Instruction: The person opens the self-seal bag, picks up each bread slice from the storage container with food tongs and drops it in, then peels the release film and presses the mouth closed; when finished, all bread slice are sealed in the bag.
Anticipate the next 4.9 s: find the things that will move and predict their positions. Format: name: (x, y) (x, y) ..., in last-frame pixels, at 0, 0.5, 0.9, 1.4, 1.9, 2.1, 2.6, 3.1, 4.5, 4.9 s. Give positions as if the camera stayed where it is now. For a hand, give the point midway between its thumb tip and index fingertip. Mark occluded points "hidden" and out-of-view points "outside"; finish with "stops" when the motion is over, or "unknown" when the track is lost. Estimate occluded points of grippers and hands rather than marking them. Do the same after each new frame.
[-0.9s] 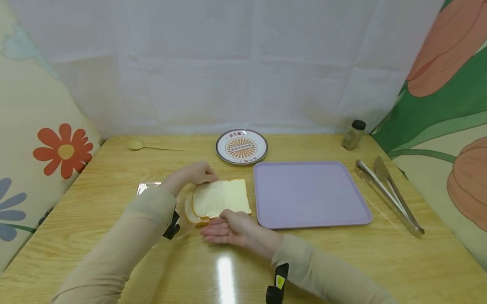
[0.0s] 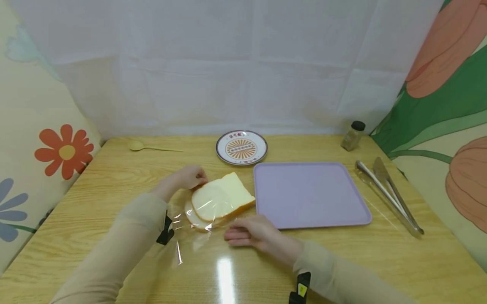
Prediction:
clear self-seal plastic bag: (192, 225) (207, 222) (223, 210) (229, 193) (223, 181) (228, 180) (239, 188) (244, 184) (227, 178) (228, 177)
stacked white bread slices: (221, 199) (223, 182) (228, 164) (230, 159) (221, 152) (226, 165) (234, 169) (238, 157) (230, 154) (231, 156)
left hand: (194, 183) (186, 172) (185, 160) (187, 161) (173, 152) (173, 153) (193, 175) (199, 169) (181, 152) (181, 153)
right hand: (215, 222) (229, 201) (241, 169) (244, 156) (243, 151) (243, 152) (252, 148) (262, 142) (251, 150) (249, 150)

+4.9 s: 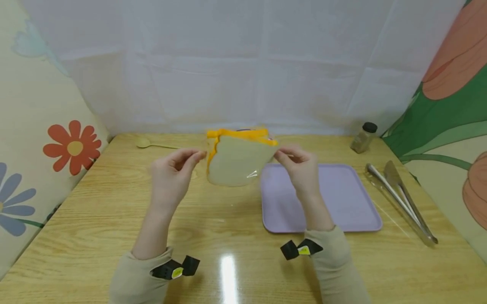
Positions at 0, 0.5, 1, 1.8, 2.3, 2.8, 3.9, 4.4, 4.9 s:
stacked white bread slices: (238, 157) (237, 156) (237, 154) (235, 158) (237, 160) (238, 162) (231, 181) (231, 186) (228, 174)
thin release film strip: hidden hidden hidden hidden hidden hidden (239, 153) (239, 151) (238, 139)

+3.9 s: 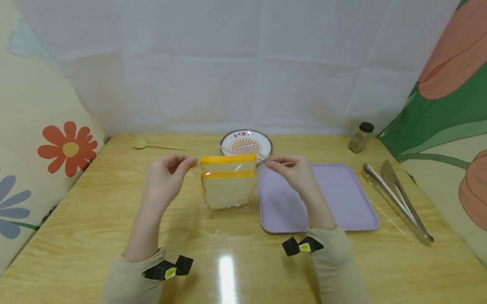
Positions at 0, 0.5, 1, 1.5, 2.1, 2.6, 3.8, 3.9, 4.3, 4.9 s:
stacked white bread slices: (229, 182) (229, 186) (226, 175) (225, 189) (219, 180) (221, 183) (217, 192) (219, 191) (221, 190) (224, 191)
thin release film strip: (237, 154) (237, 152) (235, 139) (234, 145) (232, 138) (234, 140) (230, 147) (229, 139) (228, 139) (228, 147)
left hand: (181, 158) (181, 157) (176, 154) (176, 157) (168, 153) (171, 151) (172, 157) (170, 156) (175, 159) (182, 156)

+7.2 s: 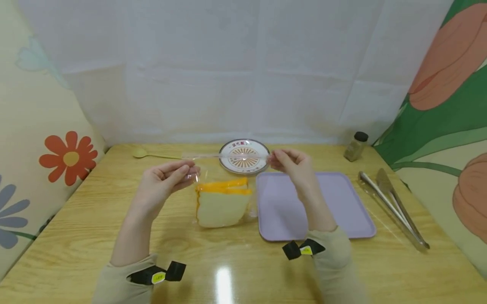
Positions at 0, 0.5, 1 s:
right hand: (257, 150) (201, 147) unknown

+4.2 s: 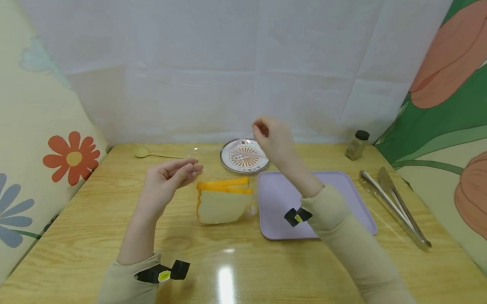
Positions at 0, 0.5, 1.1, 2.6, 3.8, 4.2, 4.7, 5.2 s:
thin release film strip: (256, 143) (273, 139) (307, 140) hidden (231, 268) stops
right hand: (238, 127) (285, 120) (328, 125) (207, 257) (249, 157) (242, 164) (242, 164) (246, 163)

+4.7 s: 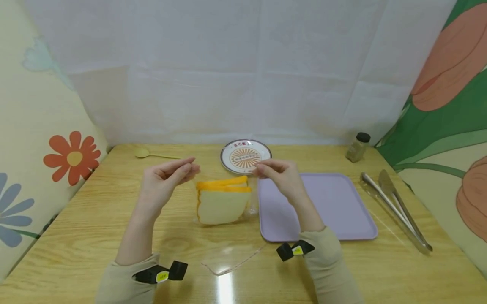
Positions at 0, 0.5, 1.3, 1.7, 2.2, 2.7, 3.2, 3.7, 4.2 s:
left hand: (180, 163) (177, 165) (174, 173) (173, 177) (172, 179) (176, 174) (176, 165) (184, 173) (182, 174)
right hand: (242, 165) (246, 164) (250, 168) (252, 172) (252, 175) (245, 174) (252, 172) (244, 174) (245, 174)

